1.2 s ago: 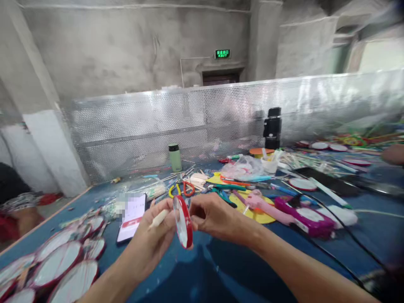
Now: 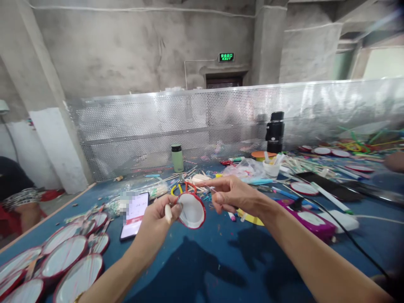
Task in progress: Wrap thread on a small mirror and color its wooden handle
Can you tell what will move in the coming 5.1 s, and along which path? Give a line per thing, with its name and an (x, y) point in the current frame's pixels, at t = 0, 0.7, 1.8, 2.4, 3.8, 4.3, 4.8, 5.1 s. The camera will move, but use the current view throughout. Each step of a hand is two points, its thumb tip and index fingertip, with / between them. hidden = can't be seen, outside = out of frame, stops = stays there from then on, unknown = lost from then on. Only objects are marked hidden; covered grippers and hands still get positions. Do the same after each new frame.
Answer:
small round red-rimmed mirror: (191, 211) (190, 217) (183, 208) (174, 200) (189, 223) (190, 228) stops
pale wooden stick: (169, 213) (172, 214) (167, 212) (158, 203) (173, 216) (173, 218) (174, 219) (174, 221)
left hand: (183, 204)/(181, 209) (182, 212)/(182, 218) (174, 204)/(176, 208) (168, 197)/(169, 202) (179, 215)/(180, 221) unknown
right hand: (211, 198)/(195, 184) (190, 238)/(185, 191) (181, 222)/(183, 221) (179, 220)/(181, 216) (188, 209)/(186, 209) (187, 219)/(189, 220) (191, 213)/(192, 219) (193, 213)/(193, 221)

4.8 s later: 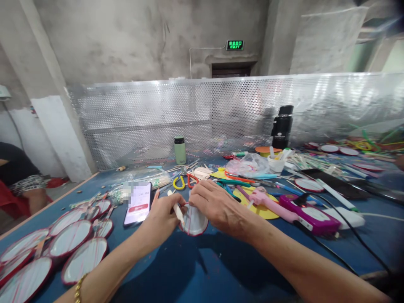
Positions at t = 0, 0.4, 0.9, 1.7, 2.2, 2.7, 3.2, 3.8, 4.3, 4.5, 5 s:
right hand: (195, 203)/(196, 210) (197, 203)/(197, 211) (200, 197)/(197, 202) (195, 205)/(194, 209) (196, 204)/(194, 207) (193, 201)/(193, 202) (192, 199)/(195, 201) (193, 200)/(192, 198) (195, 203)/(195, 202) stops

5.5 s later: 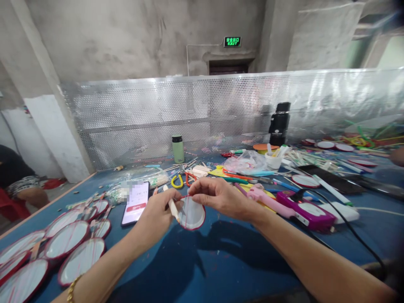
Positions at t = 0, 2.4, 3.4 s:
small round red-rimmed mirror: (191, 213) (178, 193) (181, 198)
pale wooden stick: (172, 205) (161, 194) (165, 197)
left hand: (182, 204)/(180, 211) (169, 191)/(169, 195) (175, 193)/(173, 199)
right hand: (191, 199)/(191, 197) (202, 179)/(204, 181) (208, 175)/(207, 177)

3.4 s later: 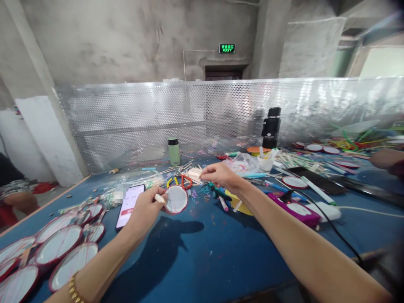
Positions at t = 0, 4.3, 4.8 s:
right hand: (202, 177)/(201, 179) (234, 158)/(237, 154) (239, 156)/(242, 152)

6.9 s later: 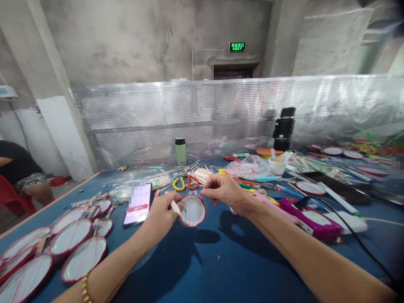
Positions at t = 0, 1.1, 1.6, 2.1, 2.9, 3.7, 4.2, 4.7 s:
small round red-rimmed mirror: (192, 210) (190, 211) (190, 209) (193, 208) (187, 201) (187, 204) (183, 204) (181, 196)
pale wooden stick: (175, 207) (174, 207) (173, 206) (171, 204) (168, 200) (168, 202) (166, 202) (163, 197)
thin red thread: (201, 194) (200, 200) (194, 193) (196, 192) (194, 204) (190, 204) (191, 193) (182, 196)
left hand: (185, 205)/(185, 210) (184, 204)/(185, 210) (184, 203)/(185, 208) (189, 199)/(188, 206) (190, 199)/(186, 199) (192, 202)/(189, 204) (187, 200)/(189, 203) (186, 197)/(183, 199)
right hand: (200, 193)/(207, 193) (199, 207)/(201, 205) (198, 193)/(203, 193) (199, 196)/(203, 195) (195, 210)/(195, 209) (193, 217)/(193, 215) (198, 195)/(201, 198) (205, 228)/(189, 231)

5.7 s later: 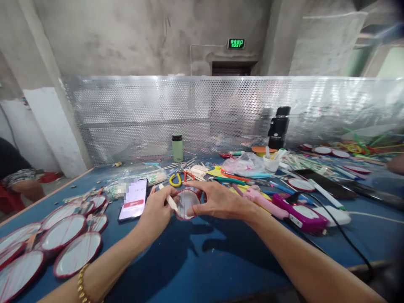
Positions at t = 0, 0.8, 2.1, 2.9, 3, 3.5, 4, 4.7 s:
small round red-rimmed mirror: (187, 205) (179, 192) (178, 191) (175, 189) (174, 188) (182, 194) (188, 203) (188, 204)
pale wooden stick: (172, 203) (163, 194) (161, 193) (159, 191) (158, 191) (164, 194) (170, 200) (170, 200)
thin red thread: (186, 204) (180, 192) (178, 190) (176, 188) (175, 187) (183, 193) (188, 203) (188, 203)
left hand: (180, 199)/(180, 205) (169, 188)/(170, 192) (169, 187)/(171, 191) (167, 184)/(170, 189) (166, 184)/(169, 187) (174, 189)/(174, 194) (180, 197)/(178, 203) (178, 197)/(178, 203)
right hand: (187, 215)/(181, 184) (175, 202)/(179, 207) (187, 207)/(179, 197) (190, 203)/(181, 193) (190, 202)/(181, 192) (191, 184)/(192, 185) (190, 190)/(188, 192) (189, 192)/(190, 191)

